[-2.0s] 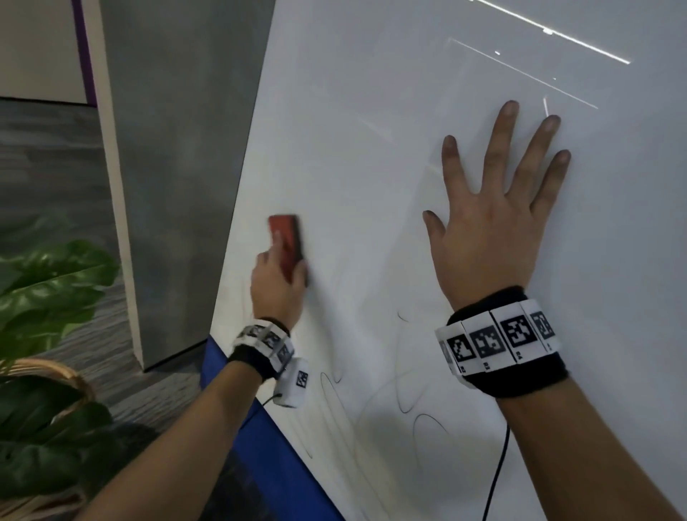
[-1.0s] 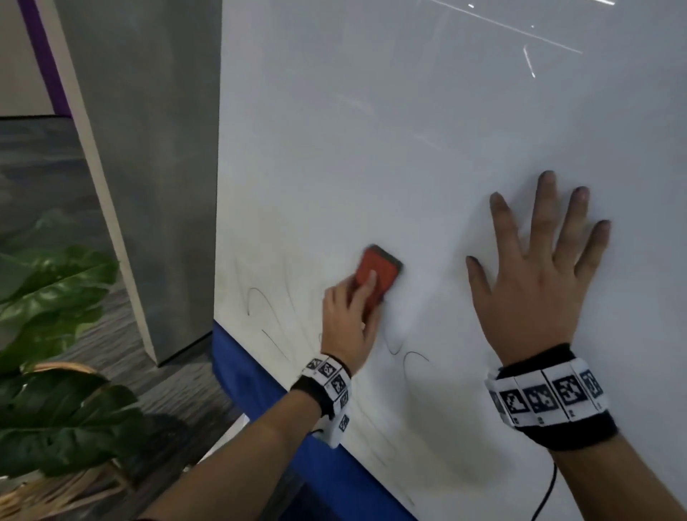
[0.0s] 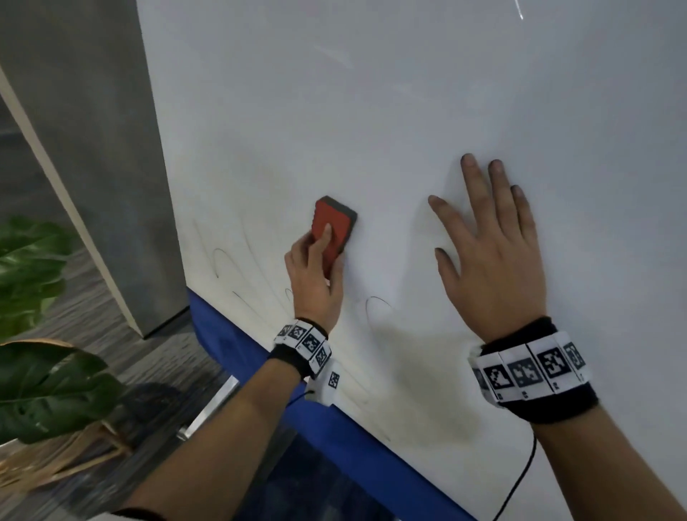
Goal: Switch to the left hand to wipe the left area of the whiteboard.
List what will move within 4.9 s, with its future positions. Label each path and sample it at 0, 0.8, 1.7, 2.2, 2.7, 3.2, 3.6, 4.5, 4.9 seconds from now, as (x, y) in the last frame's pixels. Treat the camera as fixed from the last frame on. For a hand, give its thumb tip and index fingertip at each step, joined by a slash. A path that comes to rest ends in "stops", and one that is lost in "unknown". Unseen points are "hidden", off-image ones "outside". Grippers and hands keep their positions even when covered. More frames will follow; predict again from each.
red whiteboard eraser: (332, 233) (379, 342) (366, 331) (375, 365) (381, 379) (400, 434) (382, 423) (357, 410) (335, 311)
left hand: (340, 257)/(326, 228) (400, 349)/(368, 332) (383, 331)/(349, 320) (388, 366)/(356, 359) (393, 382)/(360, 375) (407, 439)/(380, 434) (389, 425)/(365, 419) (365, 407)/(341, 401) (345, 315)/(315, 303)
right hand: (450, 244)/(445, 193) (476, 317)/(467, 282) (518, 332)/(515, 283) (486, 334)/(504, 280) (469, 330)/(498, 277) (470, 329)/(499, 282) (468, 328)/(499, 283) (458, 327)/(484, 288) (453, 324)/(478, 289)

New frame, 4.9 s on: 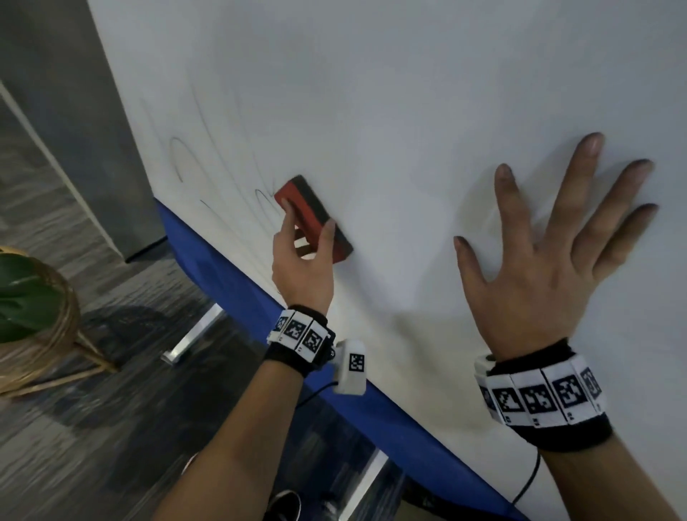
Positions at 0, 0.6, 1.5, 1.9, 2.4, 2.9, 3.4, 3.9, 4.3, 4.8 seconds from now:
red whiteboard eraser: (313, 218) (326, 175) (277, 215) (216, 133) (192, 88) (188, 131) (136, 82) (167, 138) (194, 201) (183, 172)
left hand: (325, 222)/(289, 207) (345, 182)/(301, 164) (281, 205)/(251, 206) (230, 128)/(192, 116) (203, 83)/(166, 73) (191, 124)/(165, 128) (142, 77)/(118, 74) (165, 131)/(144, 133) (194, 193)/(172, 193) (193, 167)/(162, 162)
right hand: (469, 229)/(516, 172) (487, 160)/(493, 88) (377, 116)/(358, 38) (348, 104)/(333, 40) (355, 93)/(316, 1) (330, 91)/outside (285, 105)/(241, 29) (276, 108)/(234, 24) (265, 104)/(230, 26) (311, 128)/(276, 67)

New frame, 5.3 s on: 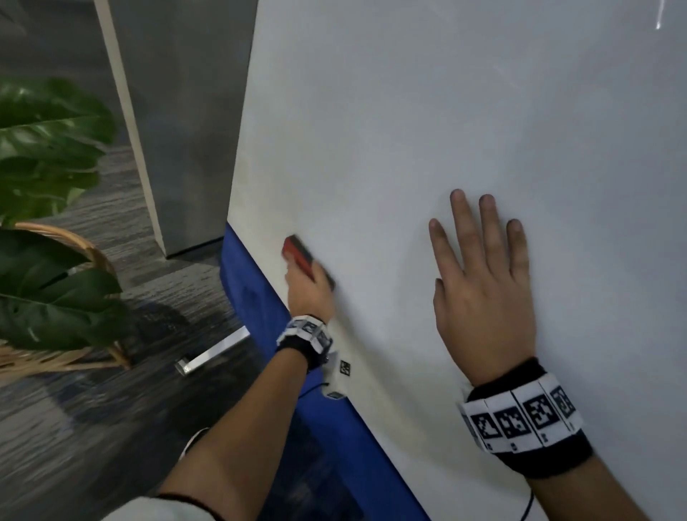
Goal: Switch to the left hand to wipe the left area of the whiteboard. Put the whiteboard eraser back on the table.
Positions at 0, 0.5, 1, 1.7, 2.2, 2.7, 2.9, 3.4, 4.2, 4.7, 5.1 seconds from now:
red whiteboard eraser: (306, 262) (331, 304) (327, 337) (347, 350) (341, 351) (298, 289) (319, 313) (325, 312) (391, 419) (584, 325) outside
left hand: (318, 258)/(289, 247) (339, 301)/(309, 293) (332, 333)/(309, 333) (346, 347)/(323, 341) (349, 347)/(320, 336) (304, 284)/(280, 278) (326, 310)/(298, 302) (332, 310)/(304, 300) (397, 405)/(384, 398) (587, 381)/(545, 284) outside
right hand: (459, 273)/(447, 215) (456, 293)/(447, 237) (445, 290)/(444, 236) (444, 289)/(443, 238) (431, 330)/(443, 269) (464, 319)/(535, 261) (489, 304)/(589, 247) (477, 291)/(585, 244) (498, 323)/(551, 261) (673, 398)/(679, 368) outside

